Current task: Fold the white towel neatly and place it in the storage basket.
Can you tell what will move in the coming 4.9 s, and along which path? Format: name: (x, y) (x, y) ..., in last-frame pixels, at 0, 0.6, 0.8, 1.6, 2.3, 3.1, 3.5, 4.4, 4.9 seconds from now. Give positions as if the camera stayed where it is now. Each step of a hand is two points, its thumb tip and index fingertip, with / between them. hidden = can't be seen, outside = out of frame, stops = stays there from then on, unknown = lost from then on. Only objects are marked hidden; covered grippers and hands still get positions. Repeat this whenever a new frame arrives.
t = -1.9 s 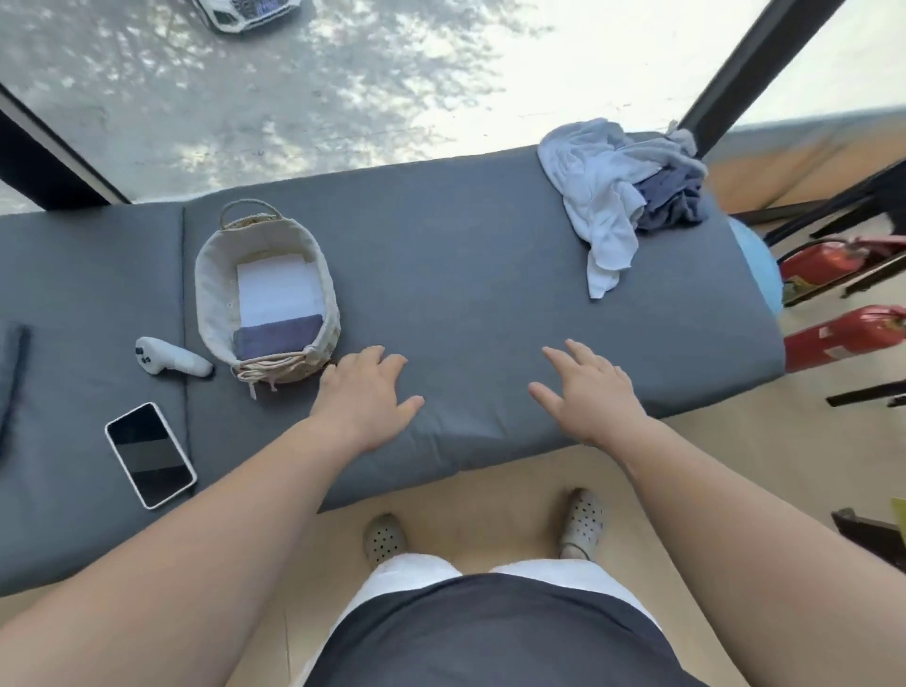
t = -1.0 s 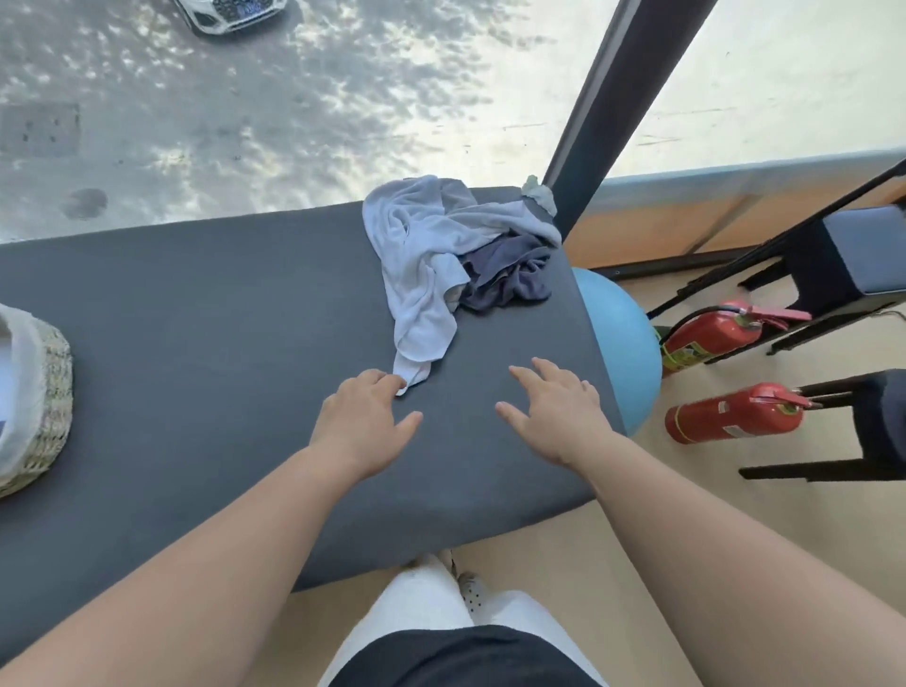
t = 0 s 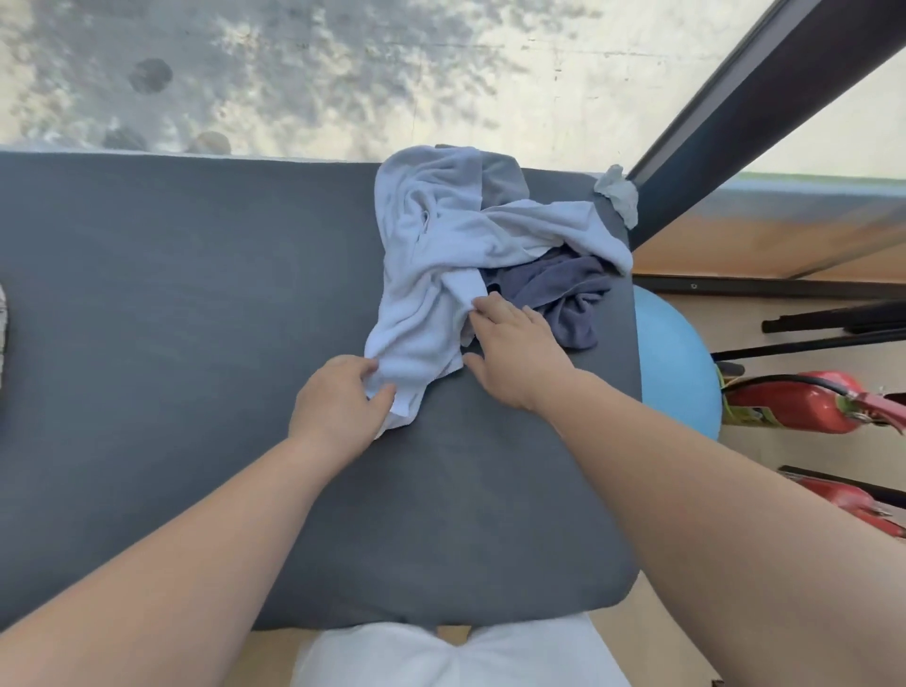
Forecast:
white towel: (474, 252) (455, 379) (446, 558) outside outside (395, 580) (389, 530) (353, 515) (381, 511)
left hand: (386, 382)/(369, 357) (470, 522)/(472, 538) (499, 610)/(491, 632) outside outside (209, 543)/(226, 546) (218, 446)/(225, 455) (496, 516)/(479, 456) (510, 502)/(483, 440)
right hand: (468, 350)/(473, 326) (482, 535)/(483, 537) (507, 611)/(487, 562) outside outside (514, 511)/(519, 520) (484, 445)/(486, 449) (547, 494)/(564, 499) (576, 433)/(590, 408)

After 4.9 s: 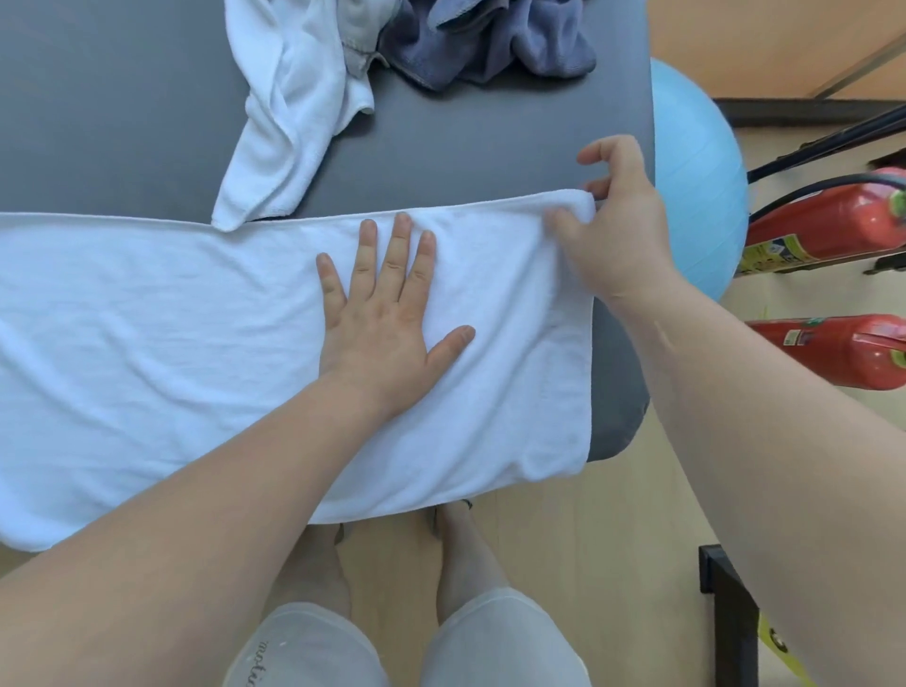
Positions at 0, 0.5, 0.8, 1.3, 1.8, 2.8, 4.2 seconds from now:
white towel: (283, 361) (303, 353) (312, 355) (336, 369) (333, 362) (207, 371) (405, 372)
left hand: (464, 320)/(418, 231) (484, 309)/(431, 215) (501, 322)/(449, 225) (544, 420)/(503, 312) (225, 385)/(168, 320) (13, 495)/outside (498, 499)/(519, 485)
right hand: (561, 202)/(584, 162) (613, 284)/(601, 275) (586, 338)/(603, 312) (606, 416)/(613, 390) (246, 368)/(255, 294) outside (531, 253)/(509, 219)

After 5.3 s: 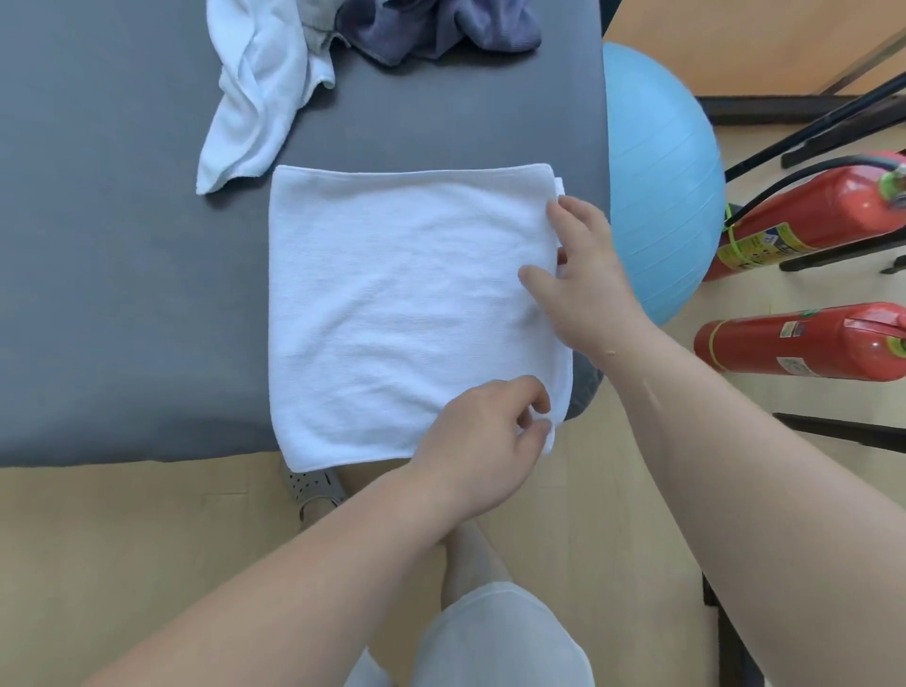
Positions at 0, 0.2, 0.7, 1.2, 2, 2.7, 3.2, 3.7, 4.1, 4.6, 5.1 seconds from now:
white towel: (418, 312) (422, 308) (423, 309) (406, 306) (364, 312) (150, 314) (154, 313) (118, 315) (162, 313) (185, 314) (189, 314)
left hand: (542, 417)/(545, 410) (406, 366)/(403, 351) (364, 393)/(311, 319) (291, 440)/(283, 406) (283, 438)/(285, 410) (56, 407)/(31, 416) (299, 475)/(268, 445) (240, 472)/(233, 479) (289, 451)/(285, 460) (309, 465)/(302, 469) (196, 323)/(178, 275)
right hand: (525, 266)/(540, 208) (446, 284)/(470, 208) (351, 317)/(355, 246) (257, 272)/(286, 214) (224, 272)/(264, 218) outside/(16, 226) (299, 259)/(293, 219) (264, 226)/(255, 179) (319, 274)/(313, 217) (350, 277)/(327, 223) (220, 292)/(244, 220)

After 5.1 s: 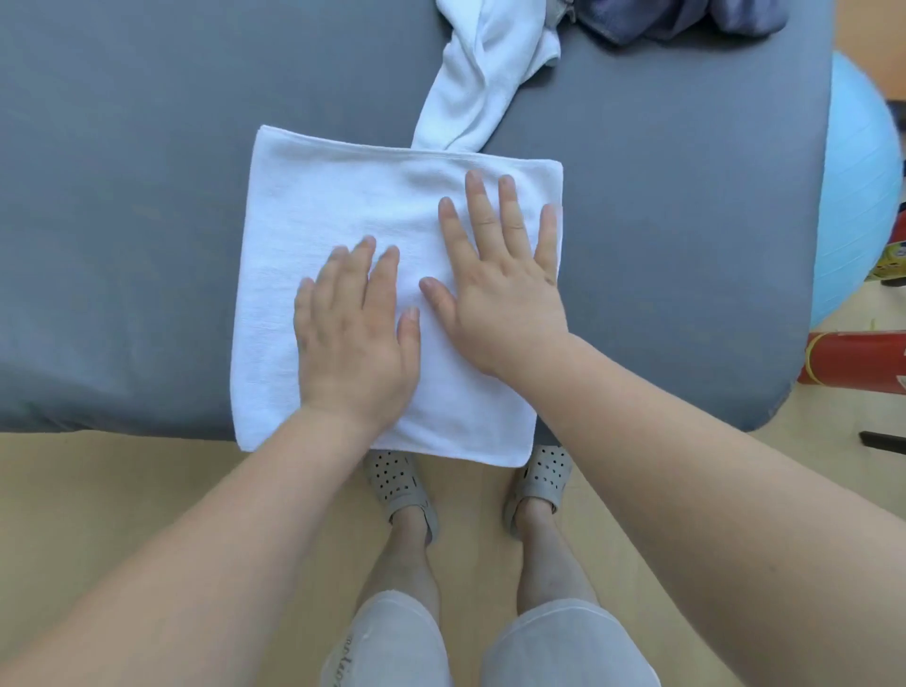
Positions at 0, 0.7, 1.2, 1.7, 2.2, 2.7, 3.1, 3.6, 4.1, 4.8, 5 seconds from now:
white towel: (396, 297) (401, 299) (403, 290) (422, 266) (427, 305) (425, 309) stops
left hand: (411, 308)/(387, 256) (343, 155)/(335, 124) (321, 125)/(324, 127) (290, 184)/(309, 180) (279, 340)/(303, 341) (281, 368)/(305, 366) (283, 382)/(305, 383) (362, 285)/(348, 232) (390, 330)/(343, 235) (316, 314)/(311, 267) (304, 316)/(295, 267)
right hand: (430, 277)/(456, 202) (500, 180)/(502, 147) (527, 147)/(515, 148) (551, 199)/(544, 202) (564, 334)/(548, 339) (572, 363)/(552, 360) (575, 377)/(549, 378) (402, 282)/(414, 222) (447, 327)/(507, 244) (374, 318)/(427, 237) (373, 320)/(425, 240)

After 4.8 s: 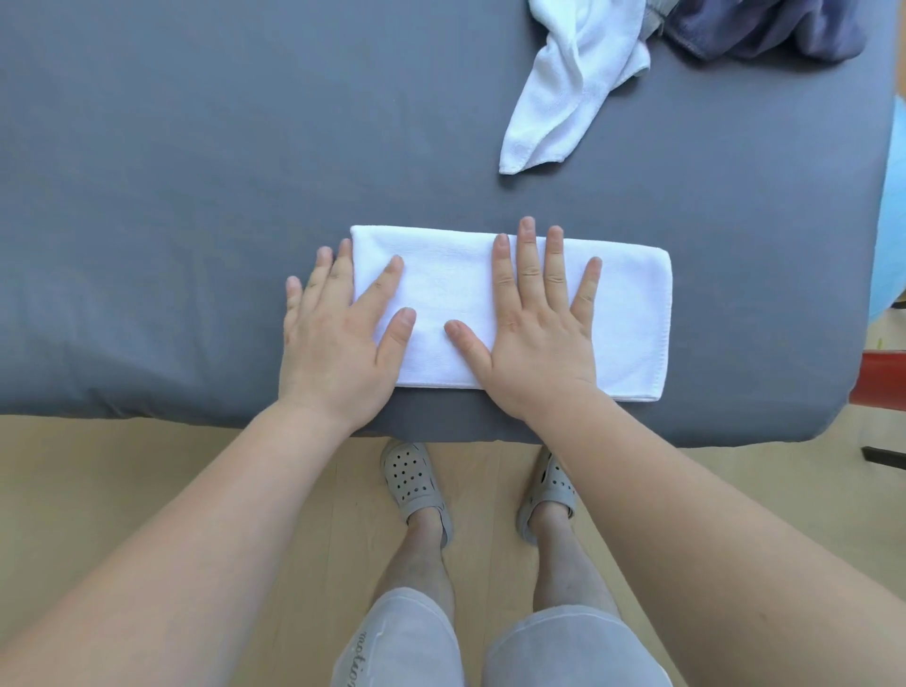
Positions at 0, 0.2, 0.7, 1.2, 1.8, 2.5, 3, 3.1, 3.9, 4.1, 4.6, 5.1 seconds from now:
white towel: (507, 312) (507, 313) (508, 313) (530, 313) (604, 313) (606, 313) (593, 314) (593, 314) (597, 336) (592, 338) (605, 294) (599, 312)
left hand: (406, 307)/(393, 260) (387, 308)/(377, 260) (380, 280)/(361, 271) (421, 272)/(422, 230) (670, 288)/(662, 256) (649, 348)/(613, 253) (660, 365)/(601, 249) (656, 366)/(599, 252) (590, 331)/(582, 215) (583, 334)/(567, 260) (565, 254)/(567, 249) (579, 383)/(568, 290)
right hand: (456, 314)/(511, 236) (455, 315)/(508, 238) (457, 315)/(512, 240) (473, 301)/(516, 233) (687, 291)/(674, 282) (669, 324)/(686, 323) (640, 325)/(623, 259) (638, 326)/(623, 259) (621, 337)/(641, 237) (614, 343)/(612, 263) (655, 283)/(667, 254) (609, 390)/(645, 300)

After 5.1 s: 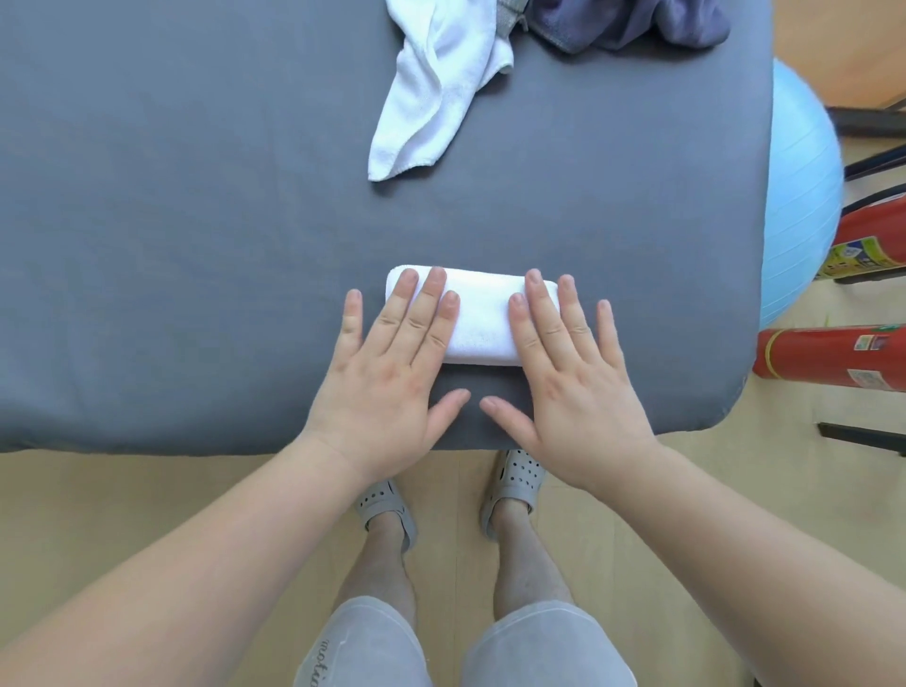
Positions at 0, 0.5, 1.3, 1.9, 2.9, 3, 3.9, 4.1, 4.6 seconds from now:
white towel: (474, 316) (467, 313) (475, 319) (667, 421) hidden hidden hidden outside outside
left hand: (459, 389)/(441, 296) (448, 369)/(441, 293) (473, 315)/(451, 248) (581, 403)/(537, 196) unknown
right hand: (488, 394)/(521, 300) (462, 335)/(491, 258) (485, 336)/(498, 269) (811, 388)/(782, 162) unknown

